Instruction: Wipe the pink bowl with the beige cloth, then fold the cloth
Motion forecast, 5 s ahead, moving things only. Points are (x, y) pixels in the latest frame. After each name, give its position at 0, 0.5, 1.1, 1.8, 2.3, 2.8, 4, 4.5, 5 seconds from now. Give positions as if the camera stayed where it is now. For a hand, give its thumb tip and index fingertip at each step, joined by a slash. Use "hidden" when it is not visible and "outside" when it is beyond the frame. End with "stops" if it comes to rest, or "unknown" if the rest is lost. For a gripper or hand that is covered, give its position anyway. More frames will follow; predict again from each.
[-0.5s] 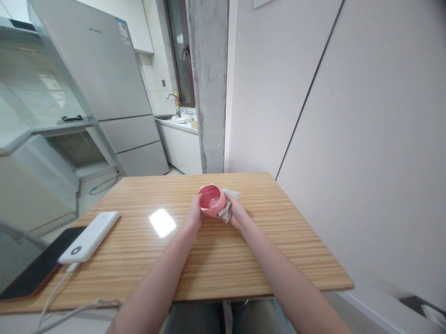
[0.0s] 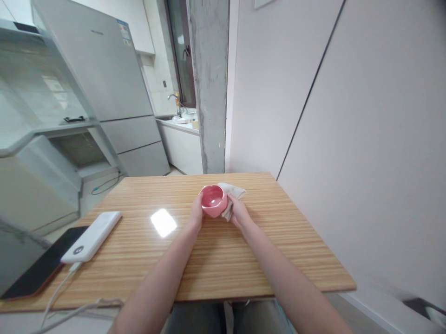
pink bowl: (214, 201) (244, 197) (280, 191) (274, 195) stops
beige cloth: (231, 198) (220, 216) (222, 209) (222, 211) (221, 209) (219, 204) stops
right hand: (226, 192)/(224, 192) (229, 191)/(230, 185) (287, 189)/(290, 184) (283, 192)/(283, 188) (274, 183)/(278, 178) (228, 198)/(227, 195) (243, 201)/(242, 193) stops

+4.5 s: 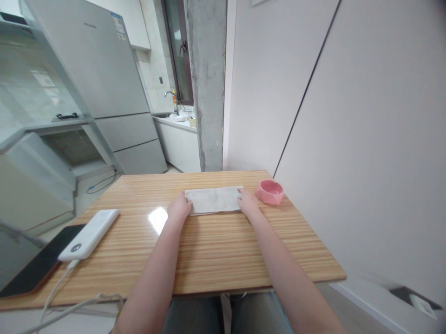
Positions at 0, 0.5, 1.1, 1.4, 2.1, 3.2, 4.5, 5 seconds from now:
beige cloth: (214, 200) (215, 200) (219, 201) (217, 200) (214, 199) (214, 199) (292, 230) (292, 230)
left hand: (190, 202)/(185, 196) (190, 197)/(190, 191) (194, 205)/(192, 199) (187, 198)/(185, 190) (193, 202)/(187, 193) (226, 211)/(228, 208) unknown
right hand: (240, 199)/(238, 190) (241, 198)/(238, 190) (224, 203)/(225, 195) (225, 204)/(227, 194) (228, 201)/(238, 192) (232, 195)/(227, 190) (205, 205)/(200, 198) (205, 207)/(202, 203)

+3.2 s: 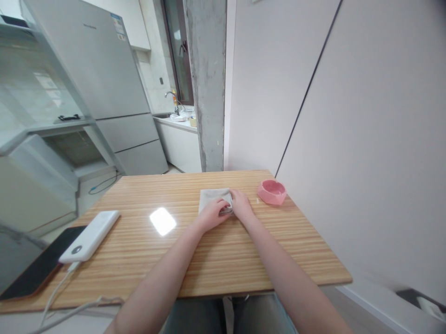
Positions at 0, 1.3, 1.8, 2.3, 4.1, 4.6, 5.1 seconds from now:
pink bowl: (272, 192) (272, 192) (272, 192) (272, 192) (144, 204) stops
beige cloth: (215, 199) (295, 231) (295, 231) (295, 231) (295, 231) (292, 231) (160, 260)
right hand: (234, 195)/(228, 190) (206, 206)/(201, 199) (207, 208)/(203, 203) (244, 185)/(247, 174) (144, 214)/(143, 210) (296, 221)/(299, 217) (203, 251)/(201, 241)

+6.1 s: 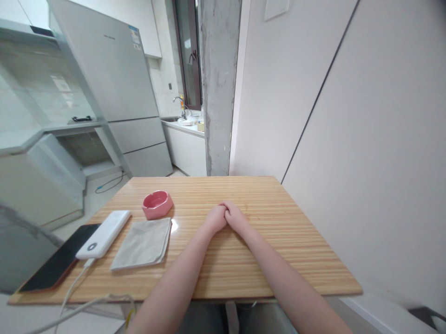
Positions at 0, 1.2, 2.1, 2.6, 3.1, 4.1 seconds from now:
pink bowl: (157, 204) (159, 201) (227, 211) (226, 213) (226, 213) hidden
beige cloth: (144, 243) (144, 243) (144, 243) (144, 243) (153, 243) (243, 191)
left hand: (227, 213)/(231, 212) (170, 204)/(163, 201) (233, 224)/(232, 222) (193, 213)/(196, 203) (152, 236)/(134, 224) unknown
right hand: (227, 212)/(217, 207) (228, 203)/(225, 196) (232, 199)/(229, 197) (232, 199)/(228, 198) (232, 196)/(229, 198) (241, 195)/(237, 193)

